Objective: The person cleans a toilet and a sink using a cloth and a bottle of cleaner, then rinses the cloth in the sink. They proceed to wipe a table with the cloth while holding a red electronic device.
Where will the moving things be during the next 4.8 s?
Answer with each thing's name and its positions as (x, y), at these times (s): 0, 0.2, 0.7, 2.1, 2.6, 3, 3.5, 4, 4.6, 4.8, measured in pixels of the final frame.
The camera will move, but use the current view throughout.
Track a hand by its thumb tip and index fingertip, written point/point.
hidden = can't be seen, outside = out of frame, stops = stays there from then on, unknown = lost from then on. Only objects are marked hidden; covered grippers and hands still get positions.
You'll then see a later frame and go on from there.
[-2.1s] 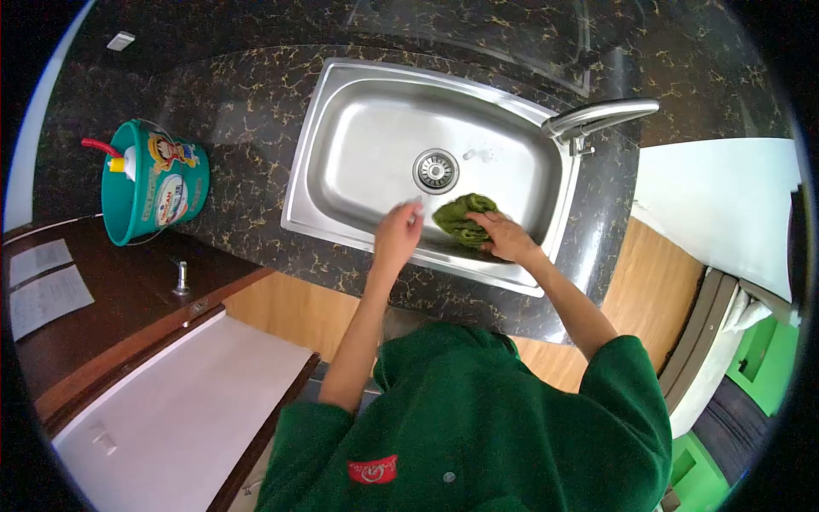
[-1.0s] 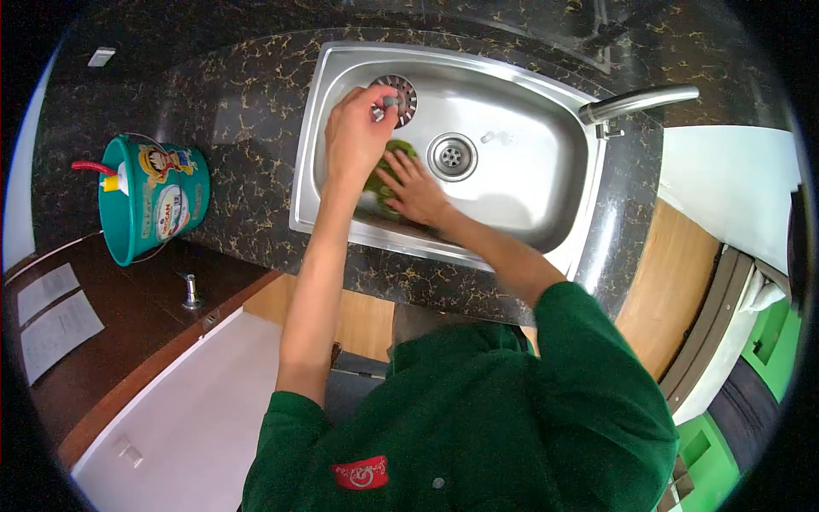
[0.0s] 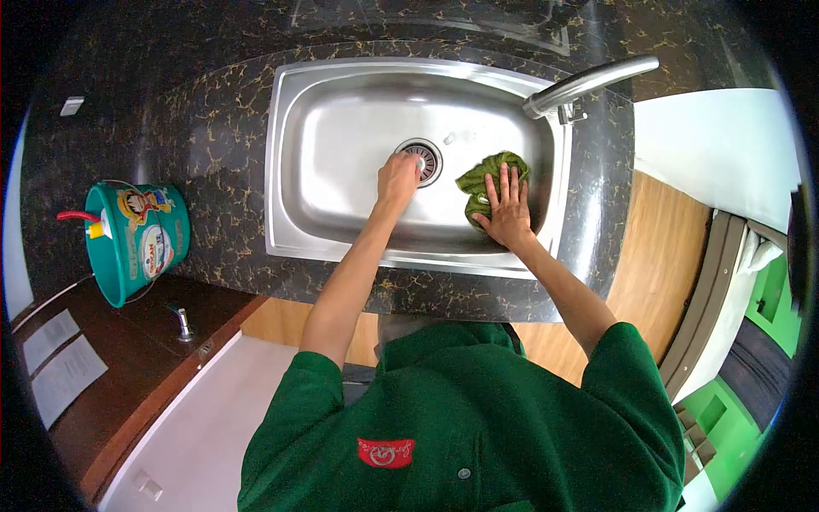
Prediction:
green cloth: (491, 184) hidden hidden (497, 124) (460, 209) (430, 210) (428, 207) (378, 197) (503, 223) (324, 208)
round metal sink strainer: (418, 161) (419, 161) (417, 163) (398, 166) (422, 162) (426, 163) (423, 164) stops
left hand: (417, 168)/(417, 160) (421, 167)/(421, 159) (416, 169)/(415, 162) (343, 252)/(341, 238) (425, 165)/(423, 154) (418, 161)/(414, 155) (423, 167)/(421, 153) (344, 241)/(346, 229) (432, 371)/(448, 355) (432, 377)/(445, 364)

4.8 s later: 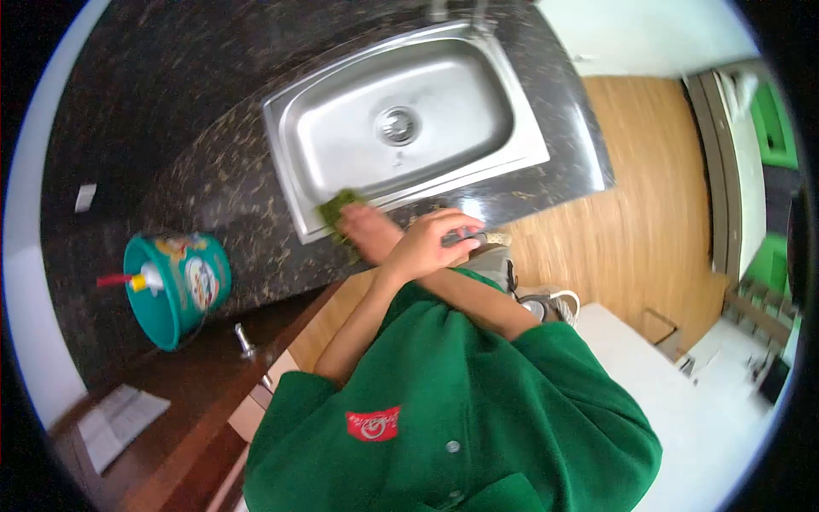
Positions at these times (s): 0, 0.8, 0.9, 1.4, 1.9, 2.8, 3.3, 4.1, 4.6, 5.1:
green cloth: (342, 212) (574, 180) (589, 197) (651, 244) (653, 308) (657, 432) stops
red walkie-talkie: hidden hidden hidden hidden hidden hidden (740, 319) (745, 405) (729, 435) (707, 448)
left hand: (476, 245)/(481, 227) (646, 223)/(650, 208) (650, 233)/(660, 219) (709, 266)/(711, 264) (697, 257)/(692, 252) (724, 315)/(722, 316) (743, 317)/(741, 316) (746, 405)/(740, 411) (732, 433)/(727, 437) (709, 447)/(702, 448)
right hand: (358, 239)/(341, 223) (633, 207)/(633, 197) (654, 220)/(651, 210) (711, 271)/(707, 269) (703, 337)/(696, 336) (686, 356)/(681, 351) (687, 359)/(684, 354) (700, 361)/(698, 358) (684, 405)/(682, 404) (664, 433)/(661, 438)

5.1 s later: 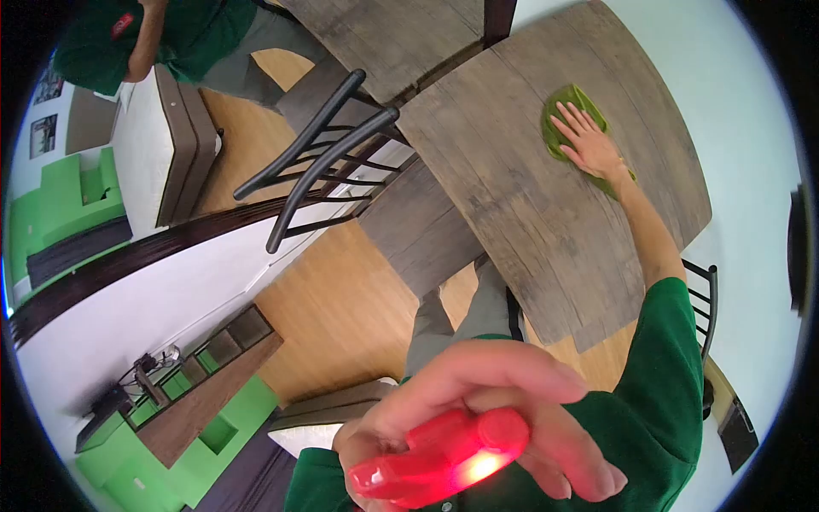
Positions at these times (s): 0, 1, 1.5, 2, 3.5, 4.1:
green cloth: (577, 131) (578, 284) (543, 124) (670, 157) (609, 175) hidden
red walkie-talkie: (445, 456) (402, 296) (474, 267) (494, 250) (684, 331) outside
left hand: (288, 453)/(569, 366) (386, 280)/(416, 251) (455, 250)/(477, 226) (470, 216)/(498, 222) (673, 321)/(689, 335) outside
right hand: (561, 146)/(552, 117) (576, 256)/(602, 260) (532, 112)/(552, 92) (675, 119)/(694, 141) (614, 165)/(631, 148) (495, 419)/(492, 415)

